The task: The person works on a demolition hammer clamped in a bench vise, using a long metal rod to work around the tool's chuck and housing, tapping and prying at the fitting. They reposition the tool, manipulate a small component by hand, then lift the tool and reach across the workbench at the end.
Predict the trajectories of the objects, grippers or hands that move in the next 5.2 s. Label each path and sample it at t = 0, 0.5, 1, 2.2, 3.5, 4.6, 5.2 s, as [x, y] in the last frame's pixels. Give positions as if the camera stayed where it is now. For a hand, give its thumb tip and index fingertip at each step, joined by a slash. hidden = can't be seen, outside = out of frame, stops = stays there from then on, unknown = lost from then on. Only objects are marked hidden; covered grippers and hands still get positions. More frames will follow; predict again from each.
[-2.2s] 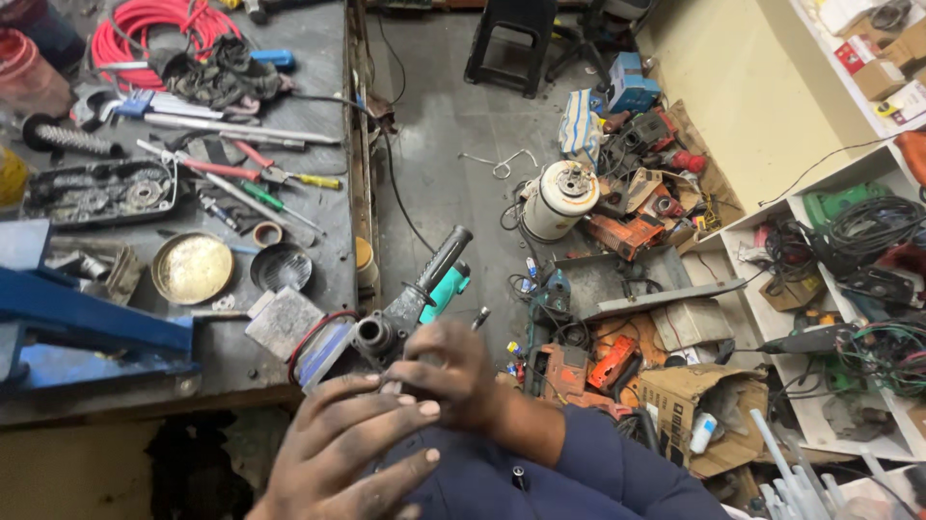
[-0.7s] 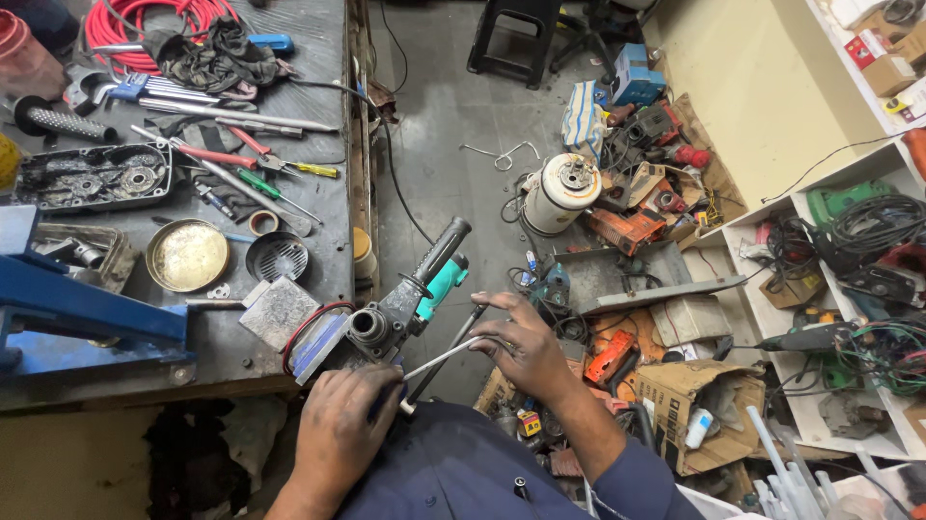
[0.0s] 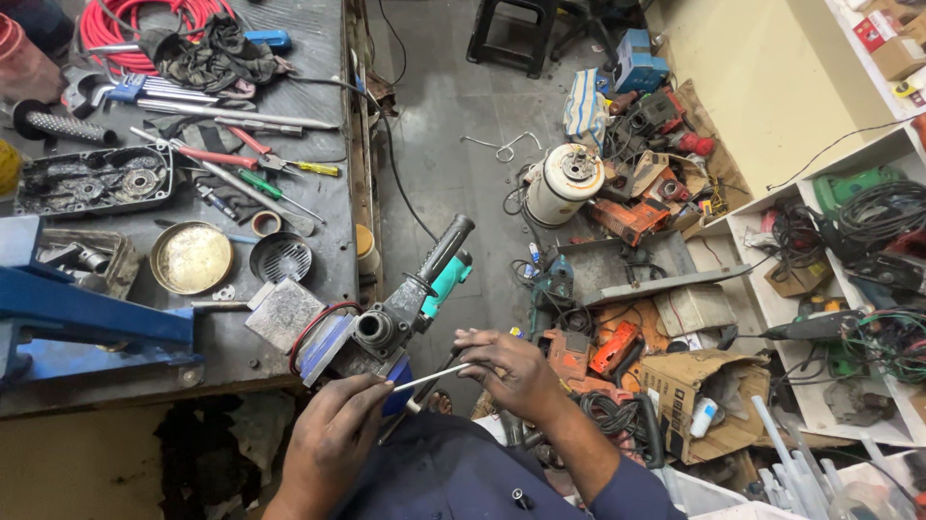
long silver hex key: [431, 377] [428, 335] [409, 313] [430, 339] [291, 364] [417, 343] [417, 328]
left hand: [383, 405]/[383, 384] [384, 371]/[375, 362] [382, 365]/[371, 357] [354, 369]/[350, 355] [116, 429]/[151, 410] [363, 374]/[361, 359] [373, 374]/[365, 366]
right hand: [462, 373]/[462, 361] [465, 315]/[468, 304] [432, 284]/[429, 270] [442, 345]/[486, 331] [251, 367]/[235, 369] [440, 340]/[466, 326] [441, 323]/[454, 303]

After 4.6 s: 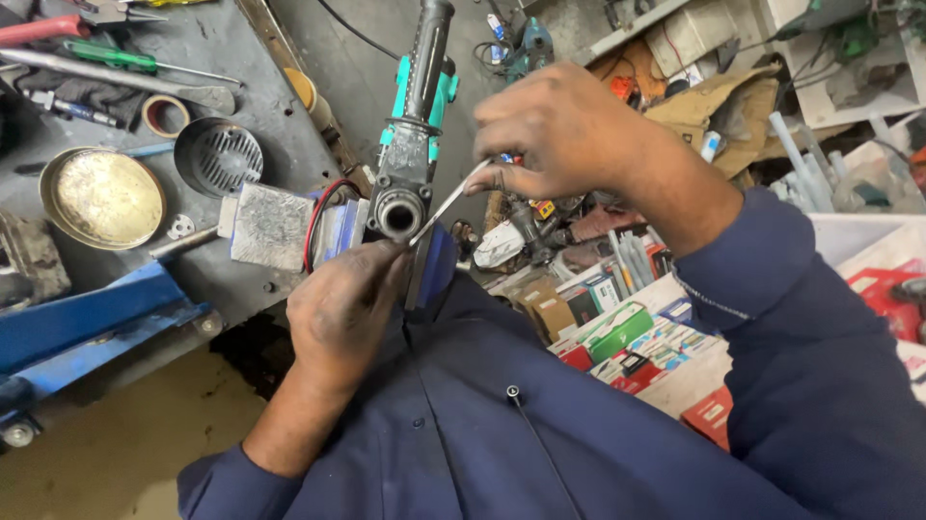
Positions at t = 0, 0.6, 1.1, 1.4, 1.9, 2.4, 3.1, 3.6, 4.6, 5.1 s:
long silver hex key: [450, 202] [442, 184] [457, 200] [459, 205] [431, 189] [425, 197] [451, 198] [450, 206] [428, 196] [423, 194]
left hand: [403, 259]/[394, 246] [412, 254]/[402, 251] [413, 254]/[398, 245] [415, 251]/[400, 246] [416, 247]/[407, 244] [412, 253]/[402, 247] [418, 257]/[403, 261] [410, 256]/[398, 259] [393, 269]/[379, 258] [415, 243]/[401, 237]
right hand: [476, 188]/[501, 159] [470, 167]/[476, 134] [486, 184]/[491, 154] [491, 199]/[498, 167] [452, 162]/[446, 133] [445, 169]/[457, 131] [478, 189]/[474, 155] [487, 196]/[496, 170] [454, 168]/[456, 140] [441, 170]/[453, 138]

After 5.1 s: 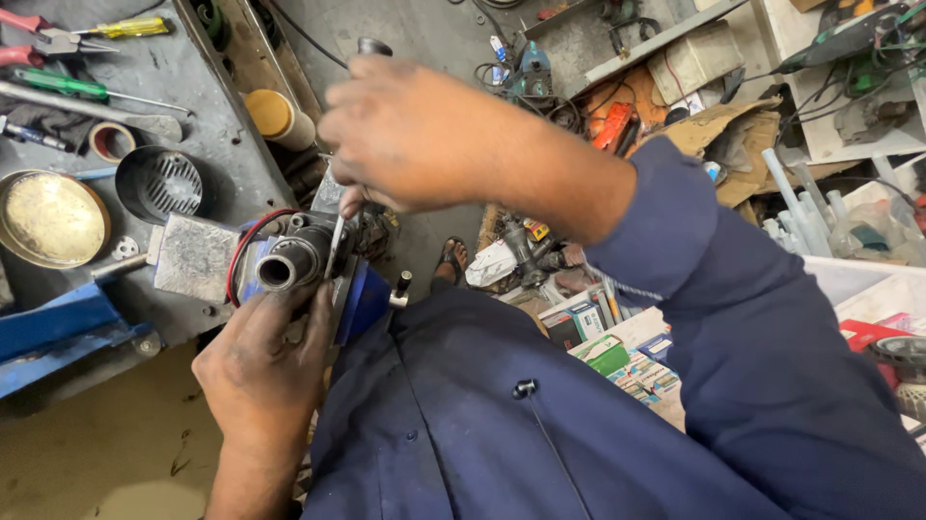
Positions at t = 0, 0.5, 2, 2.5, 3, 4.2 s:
long silver hex key: [337, 238] [368, 256] [377, 253] [368, 266] [359, 266] [366, 247]
left hand: [326, 287]/[311, 281] [325, 295]/[310, 295] [510, 230]/[498, 173] [471, 254]/[472, 218] [463, 227]/[461, 228] [464, 273]/[468, 273]
right hand: [358, 215]/[372, 183] [405, 249]/[430, 234] [577, 126]/[534, 120] [637, 167]/[581, 181] [628, 170]/[569, 182] unknown

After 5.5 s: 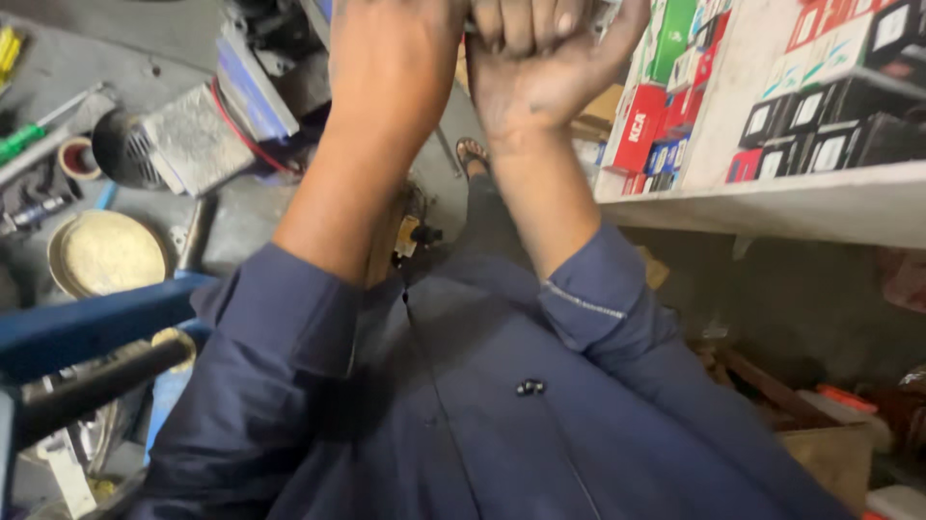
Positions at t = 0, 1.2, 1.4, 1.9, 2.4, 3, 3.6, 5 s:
right hand: outside/[567, 29] outside outside outside outside outside outside unknown

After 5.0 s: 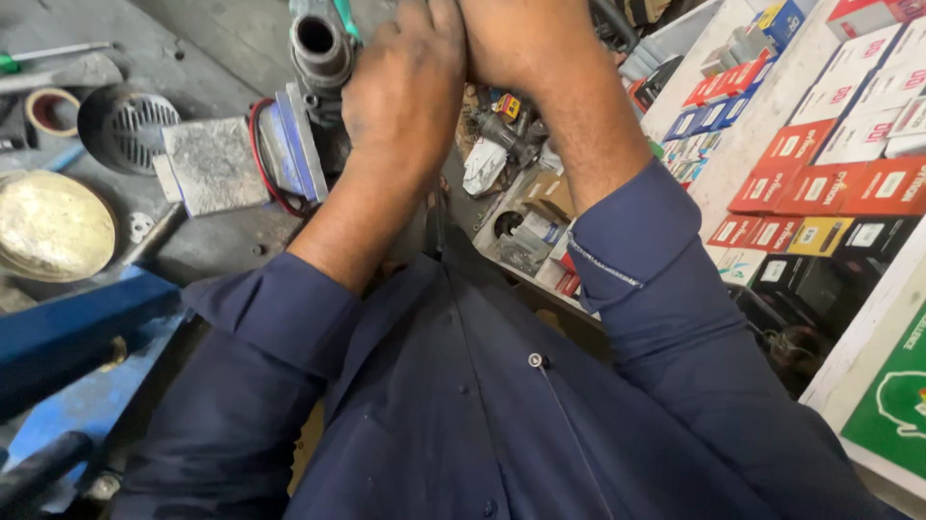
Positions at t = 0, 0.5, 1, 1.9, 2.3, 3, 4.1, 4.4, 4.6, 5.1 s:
long silver hex key: hidden hidden hidden hidden hidden [434, 62] [434, 73] [428, 81] [435, 103] outside
teal and black demolition hammer: [324, 36] [324, 36] [324, 36] [324, 36] [324, 36] [324, 36] [324, 36] [324, 36] [324, 36] [325, 98]
left hand: [423, 39]/[426, 27] [436, 53]/[441, 43] [434, 79]/[442, 51] [449, 93]/[441, 72] [448, 123]/[429, 71] [424, 285]/[418, 284] [444, 171]/[435, 158] [443, 226]/[417, 220] [401, 195]/[371, 195] [330, 209]/[378, 208]

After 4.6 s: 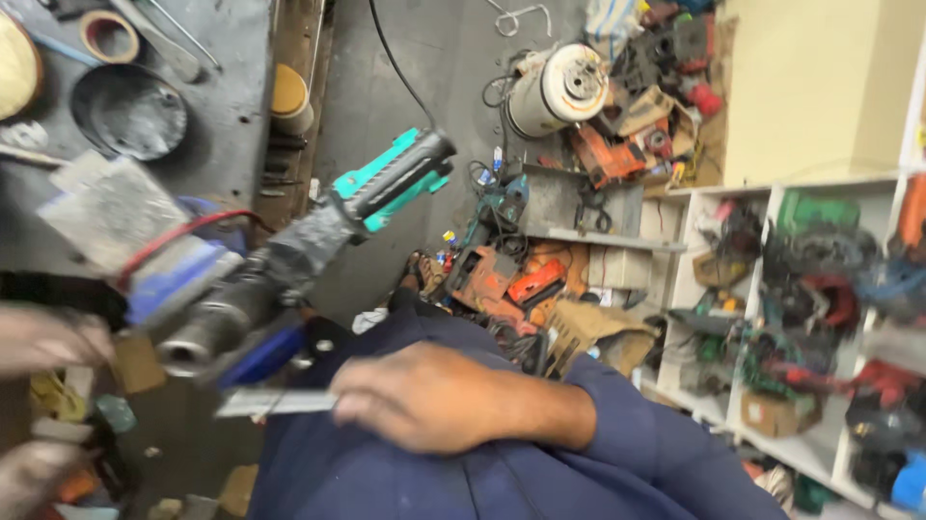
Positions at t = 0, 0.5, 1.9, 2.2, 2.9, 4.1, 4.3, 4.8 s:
long silver hex key: [282, 403] [355, 126] hidden [316, 124] outside stops
teal and black demolition hammer: [307, 246] [291, 247] [312, 239] [298, 229] [302, 228] [343, 196] [342, 214] [421, 162]
left hand: [184, 414]/[188, 364] [150, 333]/[187, 367] [144, 325]/[196, 316] [137, 333]/[187, 324] [114, 333]/[176, 304] [340, 267]/[343, 259] [374, 357]/[346, 316] [401, 163]/[365, 185]
right hand: [347, 423]/[348, 419] [406, 206]/[431, 140] [396, 203]/[367, 186] [359, 100]/[360, 113] outside [390, 207]/[343, 185] [396, 211]/[359, 186] [471, 117]/[453, 103]

